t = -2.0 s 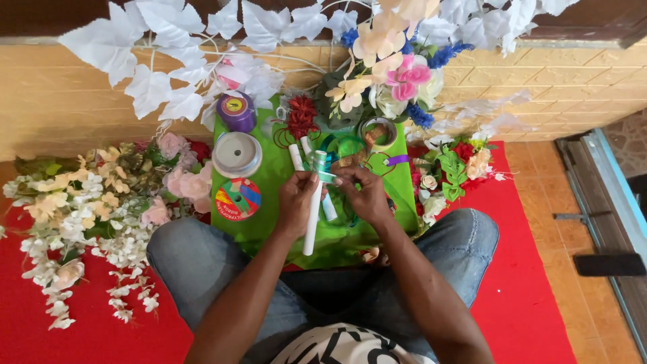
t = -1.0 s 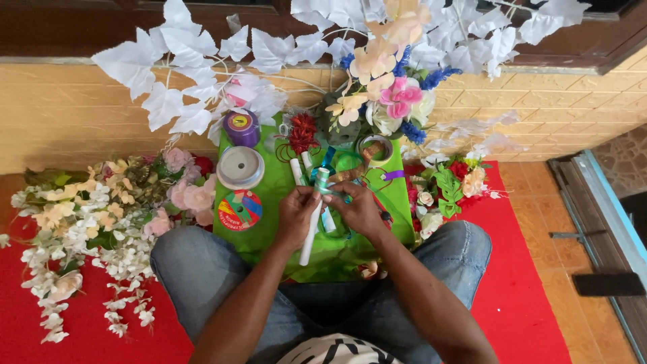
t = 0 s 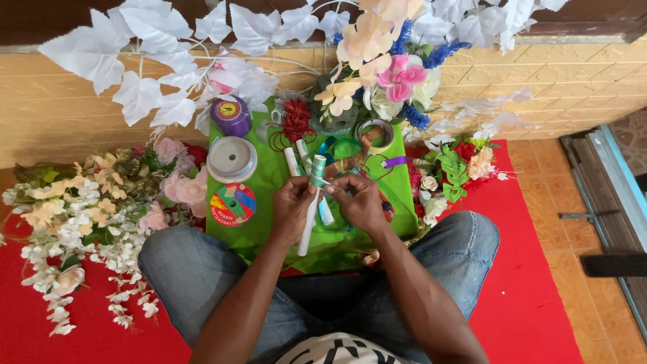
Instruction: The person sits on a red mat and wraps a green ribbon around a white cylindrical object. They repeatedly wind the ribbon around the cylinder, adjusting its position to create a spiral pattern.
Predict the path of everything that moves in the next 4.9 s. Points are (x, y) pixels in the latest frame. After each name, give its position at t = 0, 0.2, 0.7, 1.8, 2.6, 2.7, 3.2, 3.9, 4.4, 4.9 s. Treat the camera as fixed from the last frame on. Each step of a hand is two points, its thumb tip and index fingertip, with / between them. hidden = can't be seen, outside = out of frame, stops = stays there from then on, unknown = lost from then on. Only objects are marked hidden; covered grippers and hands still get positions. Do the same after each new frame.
left hand: (315, 185)/(314, 179) (314, 184)/(315, 179) (310, 186)/(313, 185) (315, 188)/(320, 191) (311, 183)/(315, 186) (312, 184)/(315, 185) (313, 187)/(317, 192) (313, 187)/(322, 194) stops
right hand: (325, 187)/(328, 184) (326, 184)/(327, 184) (321, 187)/(323, 182) (319, 192)/(325, 185) (321, 195)/(322, 181) (323, 193)/(324, 183) (323, 195)/(322, 185) (318, 196)/(319, 183) (316, 197)/(317, 184) (324, 190)/(324, 183)

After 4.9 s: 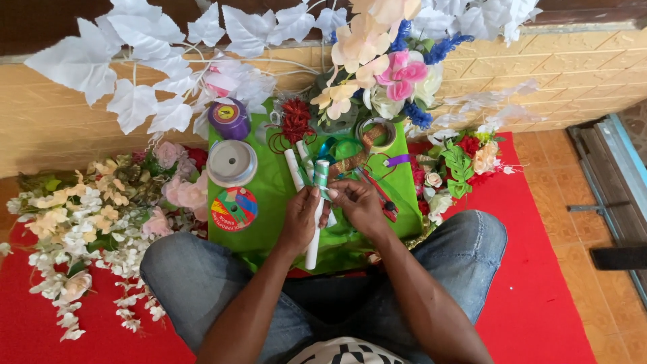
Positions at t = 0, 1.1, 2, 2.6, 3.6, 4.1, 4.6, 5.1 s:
white cylindrical tube: (316, 214) (318, 213) (317, 213) (319, 211) (316, 210) (318, 211) (320, 208) (302, 198)
left hand: (317, 189)/(326, 199) (316, 190)/(325, 195) (318, 193)/(323, 196) (322, 193)/(329, 198) (315, 189)/(324, 197) (320, 194)/(323, 195) (323, 194)/(330, 193) (299, 182)/(309, 183)

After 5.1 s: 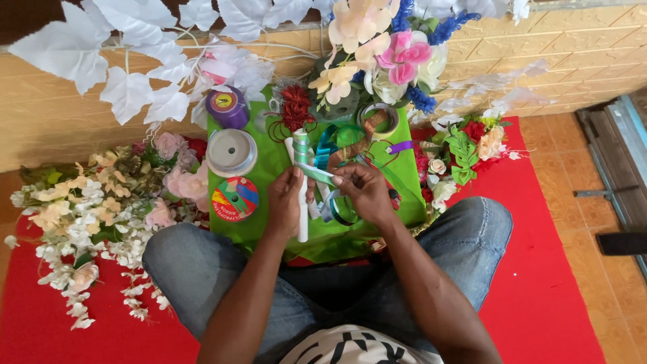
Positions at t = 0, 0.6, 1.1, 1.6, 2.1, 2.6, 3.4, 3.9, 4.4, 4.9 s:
white cylindrical tube: (302, 187) (247, 170) (287, 179) (315, 193) (315, 192) (314, 188) (315, 192) (314, 193) (315, 196) (316, 200)
sheer green ribbon with pale blue strand: (317, 174) (292, 162) (318, 159) (324, 171) (322, 170) (321, 172) (322, 171) (322, 172) stops
left hand: (300, 170)/(309, 172) (232, 154)/(247, 151) (283, 164)/(291, 170) (315, 179)/(325, 184) (313, 177)/(324, 179) (313, 177)/(320, 176) (313, 176)/(318, 181) (313, 176)/(317, 183) (309, 176)/(317, 183) (312, 179)/(322, 187)
right hand: (333, 179)/(333, 172) (339, 188)/(334, 164) (353, 160)/(348, 150) (326, 182)/(329, 167) (329, 179)/(326, 176) (330, 177)/(327, 176) (328, 178)/(325, 175) (326, 180)/(326, 176) (326, 182)/(325, 179) (323, 188)/(319, 176)

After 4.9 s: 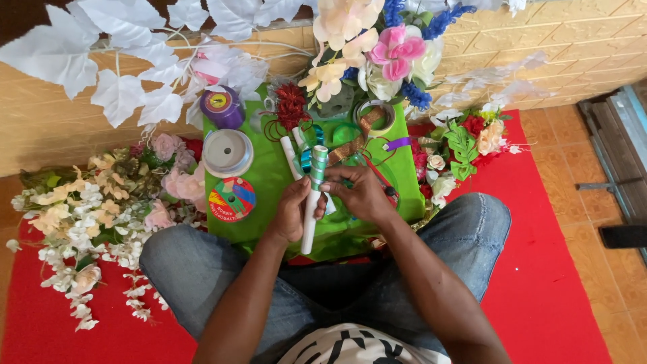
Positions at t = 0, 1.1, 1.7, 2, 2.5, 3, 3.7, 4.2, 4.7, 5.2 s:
white cylindrical tube: (312, 199) (319, 190) (317, 191) (317, 192) (314, 191) (312, 189) (316, 194) (316, 194) (320, 186) (317, 187)
right hand: (319, 188)/(315, 176) (323, 180)/(321, 170) (322, 182)/(320, 170) (318, 185)/(316, 173) (322, 182)/(319, 169) (323, 183)/(320, 169) (323, 184)/(318, 170) (323, 183)/(318, 172) (325, 180)/(322, 167) (323, 178)/(324, 166)

